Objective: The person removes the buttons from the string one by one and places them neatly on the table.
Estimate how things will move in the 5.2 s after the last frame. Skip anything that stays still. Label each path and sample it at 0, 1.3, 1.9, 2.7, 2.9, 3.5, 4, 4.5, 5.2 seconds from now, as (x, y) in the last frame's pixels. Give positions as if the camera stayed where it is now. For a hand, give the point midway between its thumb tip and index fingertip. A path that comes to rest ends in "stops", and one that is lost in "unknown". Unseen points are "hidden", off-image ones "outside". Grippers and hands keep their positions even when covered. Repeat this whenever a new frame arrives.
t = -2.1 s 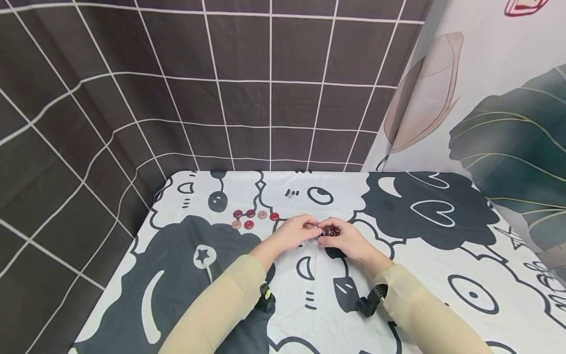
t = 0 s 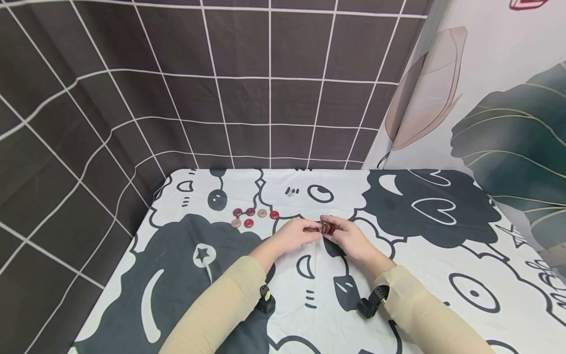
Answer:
black button: (310, 229) (311, 227) (314, 229) (314, 230) (312, 230) (303, 229) (300, 227) (294, 226) (284, 225)
left hand: (326, 231) (325, 228) (326, 231) (324, 232) (322, 232) (314, 231) (310, 230) (303, 228) (292, 226)

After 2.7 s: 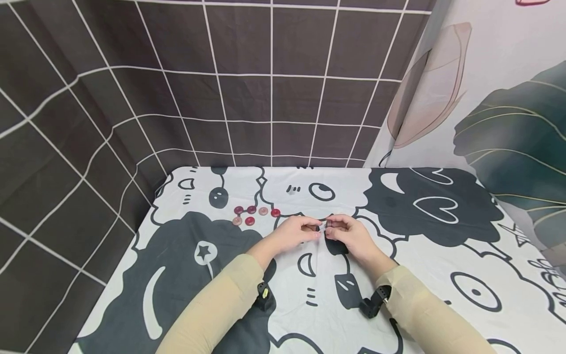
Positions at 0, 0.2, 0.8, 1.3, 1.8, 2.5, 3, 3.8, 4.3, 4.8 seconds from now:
black button: (315, 228) (313, 228) (304, 227) (301, 225) (295, 224) (285, 223) (277, 222) (264, 218) (260, 218) (261, 222)
left hand: (326, 230) (324, 230) (315, 229) (311, 228) (304, 227) (293, 224) (286, 225) (273, 220) (271, 218) (265, 223)

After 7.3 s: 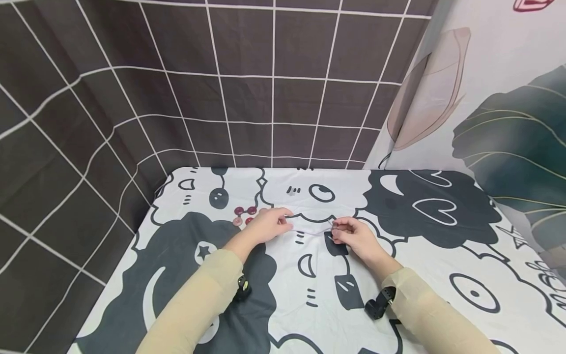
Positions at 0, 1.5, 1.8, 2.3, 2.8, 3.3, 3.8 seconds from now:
left hand: (296, 221) (306, 223) (309, 224) (315, 227) (322, 229) (326, 233) (330, 235)

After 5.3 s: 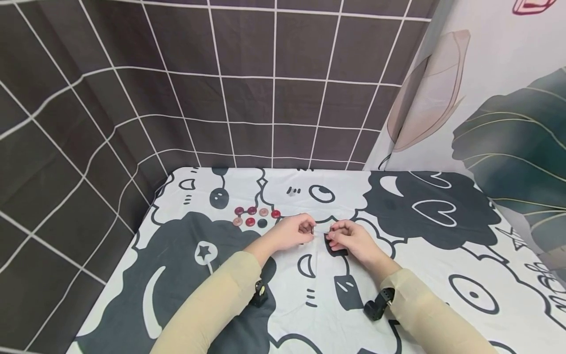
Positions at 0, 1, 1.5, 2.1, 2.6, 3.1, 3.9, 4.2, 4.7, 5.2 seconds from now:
brown button: (311, 230) (301, 224) (295, 223) (289, 221) (284, 220) (279, 220) (272, 219) stops
left hand: (318, 232) (310, 225) (303, 225) (297, 223) (291, 224) (288, 222) (281, 222) stops

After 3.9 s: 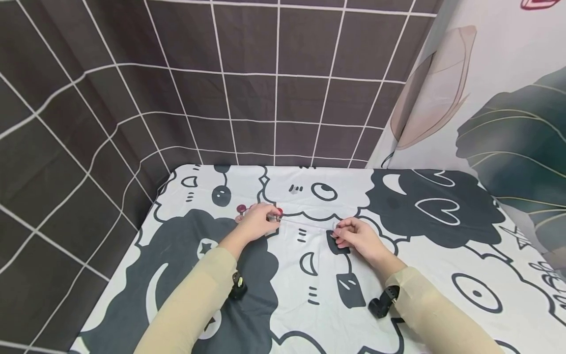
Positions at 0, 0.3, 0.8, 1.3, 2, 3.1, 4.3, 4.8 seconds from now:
left hand: (284, 220) (283, 220) (281, 219) (279, 221) (284, 219) (301, 218) (317, 223) (324, 226)

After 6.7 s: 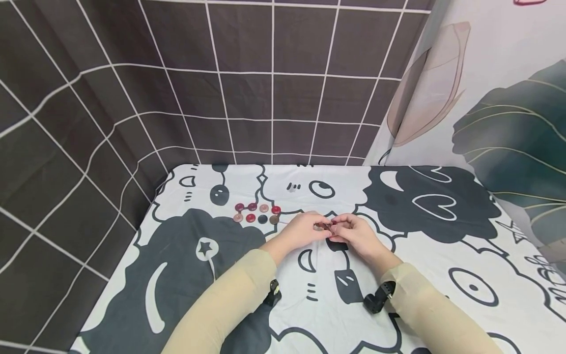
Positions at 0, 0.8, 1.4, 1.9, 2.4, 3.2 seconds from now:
dark brown button: (321, 226) (322, 224) (319, 224) (313, 223) (308, 221) (301, 217)
left hand: (336, 229) (337, 224) (331, 225) (325, 223) (318, 222) (311, 217)

